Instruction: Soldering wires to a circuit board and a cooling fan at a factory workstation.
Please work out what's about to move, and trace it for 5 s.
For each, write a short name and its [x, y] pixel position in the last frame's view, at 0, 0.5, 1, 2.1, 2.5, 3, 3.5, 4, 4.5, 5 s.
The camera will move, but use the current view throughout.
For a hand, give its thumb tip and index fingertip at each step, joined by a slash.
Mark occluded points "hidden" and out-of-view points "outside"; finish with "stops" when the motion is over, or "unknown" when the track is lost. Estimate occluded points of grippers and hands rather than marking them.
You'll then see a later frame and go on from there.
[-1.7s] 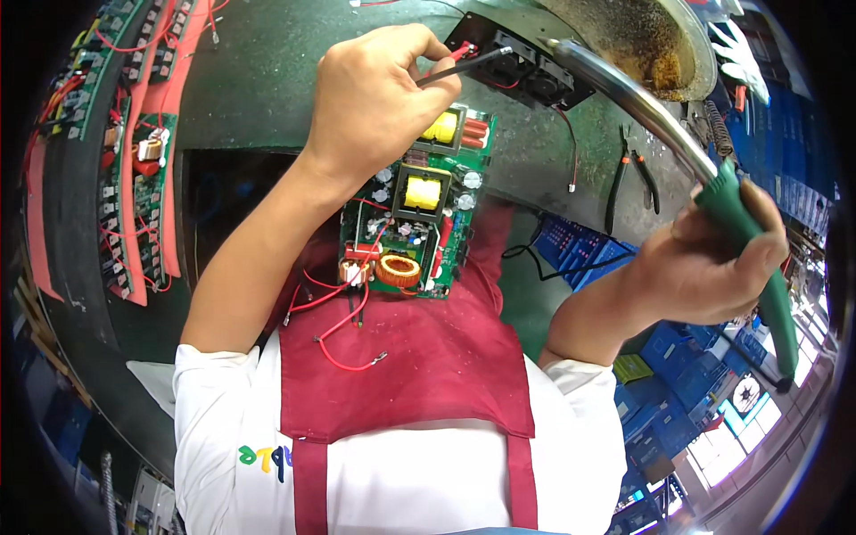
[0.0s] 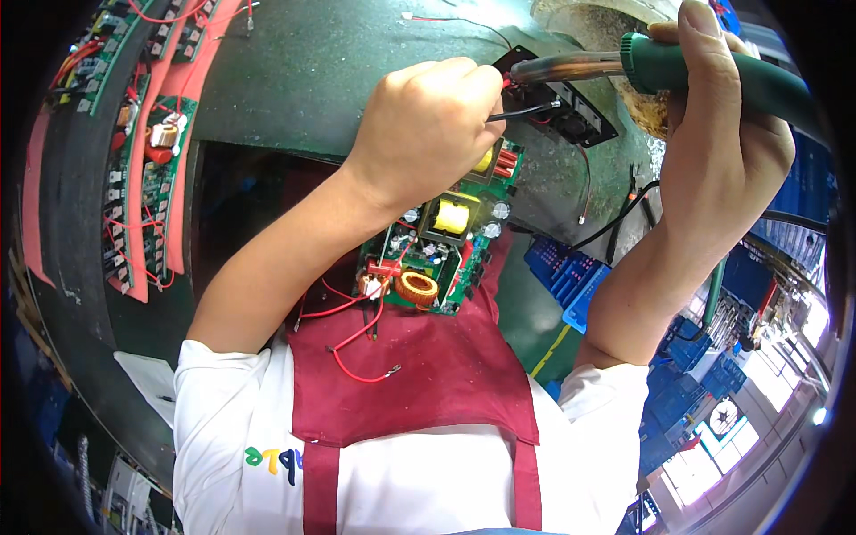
green-handled soldering iron: [658, 67] [658, 67] [657, 68] [726, 212] [638, 157] [618, 114] [618, 105] [625, 113] [620, 105] [622, 104]
left hand: [493, 118]/[481, 109] [494, 122]/[480, 107] [494, 121]/[478, 106] [492, 118]/[483, 103] [482, 104]/[467, 93] [467, 82]/[461, 79] [460, 76]/[456, 71] [473, 87]/[464, 83] [465, 76]/[458, 68] [463, 70]/[453, 62]

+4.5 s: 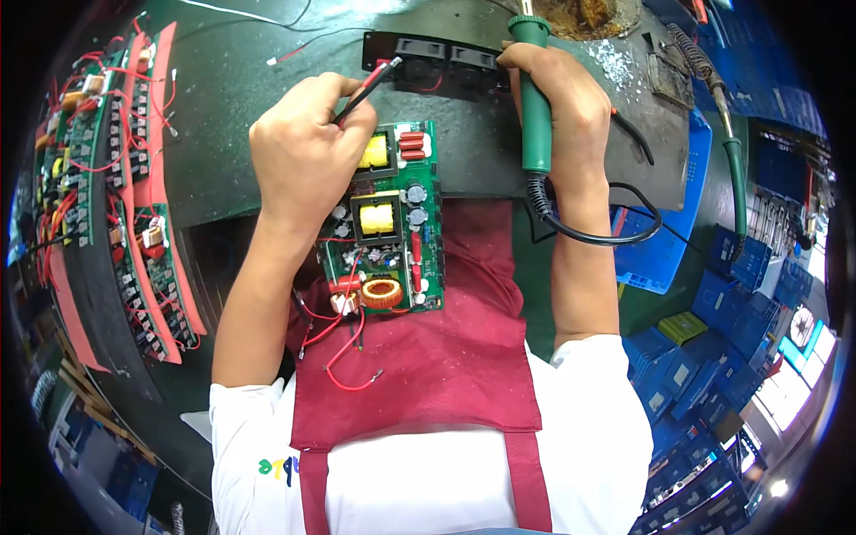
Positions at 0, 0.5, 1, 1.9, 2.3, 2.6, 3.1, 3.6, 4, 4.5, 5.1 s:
green-handled soldering iron: [530, 43] [530, 41] [533, 42] [619, 254] [596, 226] [591, 221] [593, 222] [600, 227] [608, 223] [607, 222] [596, 136]
silver solder wire: [243, 15] [243, 15] [264, 21] [260, 84] [255, 63] [254, 65] [260, 67] [270, 76] [282, 73] [284, 75] [81, 127]
left hand: [360, 99]/[352, 95] [355, 96]/[344, 92] [293, 8]/outside [444, 166]/[456, 130] [449, 159]/[455, 127] [446, 155]/[450, 126] [445, 157]/[447, 127] [449, 157]/[451, 127] [463, 151]/[468, 121] [462, 151]/[469, 120] [222, 145]/[203, 119]
right hand: [519, 73]/[508, 54] [517, 73]/[508, 53] [510, 71]/[509, 56] [643, 299]/[630, 239] [623, 270]/[604, 210] [620, 261]/[599, 205] [623, 262]/[600, 206] [626, 273]/[612, 215] [639, 271]/[621, 207] [635, 268]/[618, 207] [588, 172]/[599, 140]

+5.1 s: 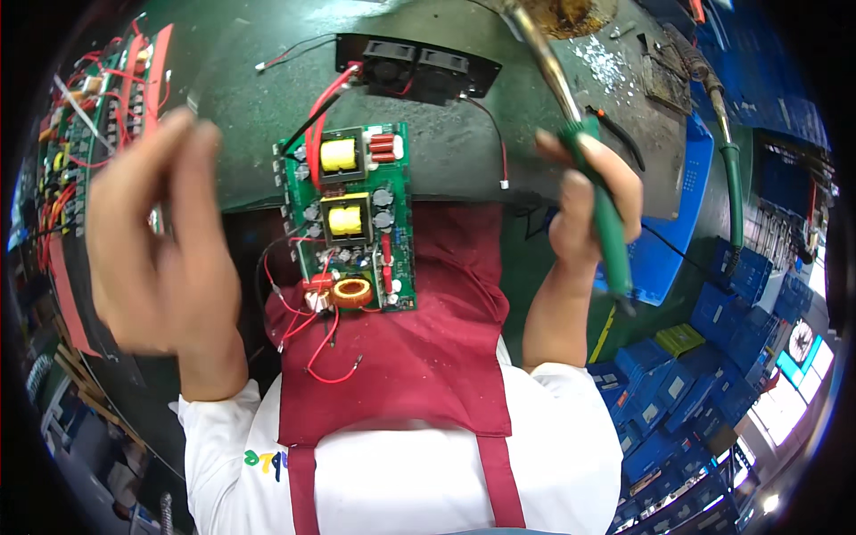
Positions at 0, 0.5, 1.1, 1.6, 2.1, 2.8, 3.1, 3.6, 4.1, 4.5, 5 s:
green-handled soldering iron: [582, 140] [537, 70] [529, 53] [525, 49] [467, 37] [597, 193] [591, 246] [548, 216] [549, 210] [559, 203] [557, 203]
black dual cooling fan panel: [416, 70] [434, 75] [431, 71] [427, 68] [364, 70] [371, 81] stops
silver solder wire: [87, 118] [208, 65] stops
left hand: [209, 138]/[191, 115] [323, 144]/[314, 112] [334, 103]/[342, 87] [344, 119]/[354, 101] [397, 138]/[382, 136] [391, 118]/[375, 114] [381, 116]/[367, 119] [381, 115]/[365, 127] [379, 115]/[364, 125] [381, 113]/[366, 123] [380, 115]/[370, 113]
right hand: [572, 177]/[585, 144] [530, 101]/[513, 78] [513, 83]/[506, 65] [504, 78]/[502, 63] [444, 77]/[435, 56] [575, 246]/[606, 181] [622, 280]/[603, 223] [579, 237]/[556, 191] [578, 227]/[556, 184] [601, 212]/[559, 174] [599, 213]/[561, 173]

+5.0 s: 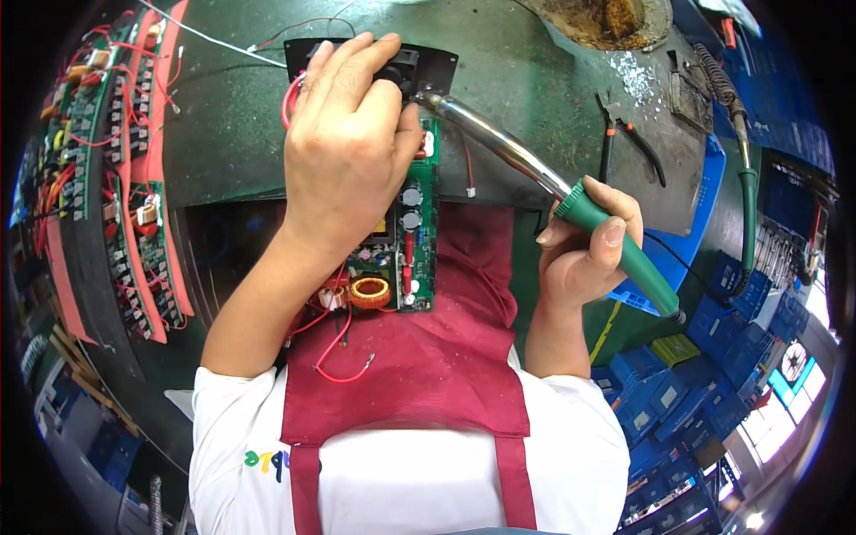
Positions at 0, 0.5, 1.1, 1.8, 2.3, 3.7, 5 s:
green-handled soldering iron: [579, 209] [578, 212] [539, 70] [495, 39] [495, 39] [523, 53] [530, 76]
left hand: [398, 105]/[388, 103] [402, 104]/[386, 110] [403, 106]/[391, 99] [403, 106]/[389, 103] [405, 103]/[391, 99] [199, 316]/[232, 262] [406, 105]/[392, 104]
right hand: [622, 223]/[583, 177] [619, 230]/[583, 182] [506, 104]/[516, 83] [457, 73]/[468, 58] [459, 75]/[465, 60] [486, 81]/[489, 65] [489, 107]/[509, 81]

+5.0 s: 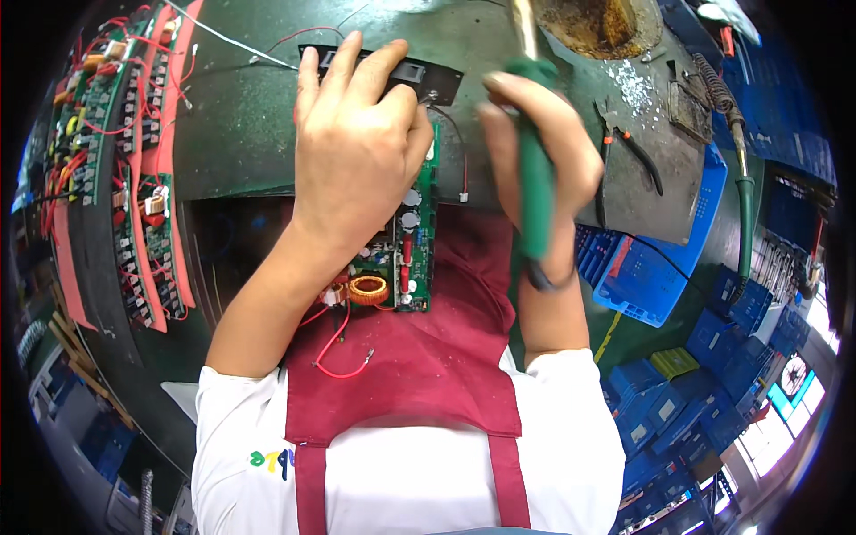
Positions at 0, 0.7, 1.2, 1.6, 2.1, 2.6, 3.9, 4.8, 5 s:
green-handled soldering iron: [532, 83] [608, 228] [594, 190] [602, 185] [610, 181] [605, 181] [517, 87] [537, 99] [547, 108]
green circuit board with wires: [399, 234] [399, 234] [399, 234] [399, 234] [399, 234] [399, 234] [399, 234] [389, 218] [393, 225]
black dual cooling fan panel: [408, 75] [406, 70] [406, 71] [406, 71] [407, 70] [406, 69] [405, 72] [389, 79] [393, 85]
left hand: [412, 107]/[398, 106] [414, 107]/[406, 100] [416, 109]/[407, 103] [416, 109]/[407, 103] [414, 108]/[407, 103] [414, 106]/[405, 103] [423, 110]/[412, 104] [337, 252]/[338, 220] [368, 273]/[358, 227]
right hand: [492, 112]/[512, 87] [649, 282]/[621, 197] [647, 223]/[605, 161] [655, 206]/[610, 154] [667, 193]/[616, 151] [669, 192]/[612, 149] [465, 125]/[488, 108] [485, 125]/[505, 109] [506, 125]/[521, 110]

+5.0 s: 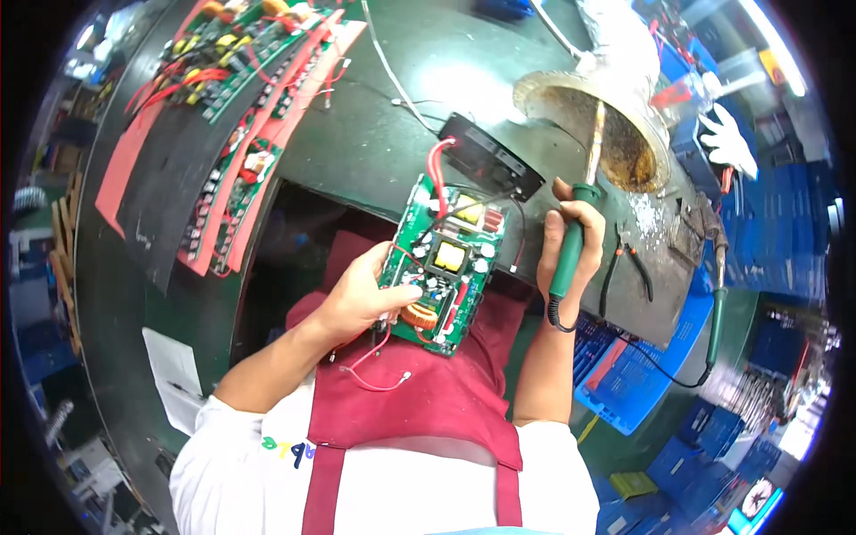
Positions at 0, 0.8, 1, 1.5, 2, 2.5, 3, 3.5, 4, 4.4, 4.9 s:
green-handled soldering iron: [584, 202] [624, 226] [627, 221] [613, 280] [597, 319] [661, 300] [673, 283] stops
green circuit board with wires: [444, 265] [116, 294] [128, 311] [129, 291] [113, 325] hidden hidden hidden hidden hidden hidden
black dual cooling fan panel: [490, 159] [103, 341] [125, 360] hidden hidden hidden hidden hidden hidden hidden hidden
black dual cooling fan panel: hidden hidden hidden hidden hidden hidden hidden [643, 311] [630, 278] [623, 275] [622, 303]
left hand: [417, 290]/[417, 256] [108, 307]/[110, 304] [118, 323]/[122, 318] [119, 302]/[130, 296] [130, 139]/[139, 121] [508, 199]/[535, 188] [558, 269]/[578, 280] [572, 280]/[585, 284] [545, 281]/[566, 273] [538, 293]/[564, 283] [546, 295]/[568, 285]
right hand: [552, 212]/[565, 204] [608, 224]/[615, 214] [610, 222]/[615, 210] [598, 278]/[607, 256] [579, 345]/[602, 318] [645, 348]/[652, 298] [643, 317]/[643, 272] [670, 327]/[657, 319] [631, 264]/[630, 294] [621, 255]/[632, 284] [619, 299]/[633, 314]

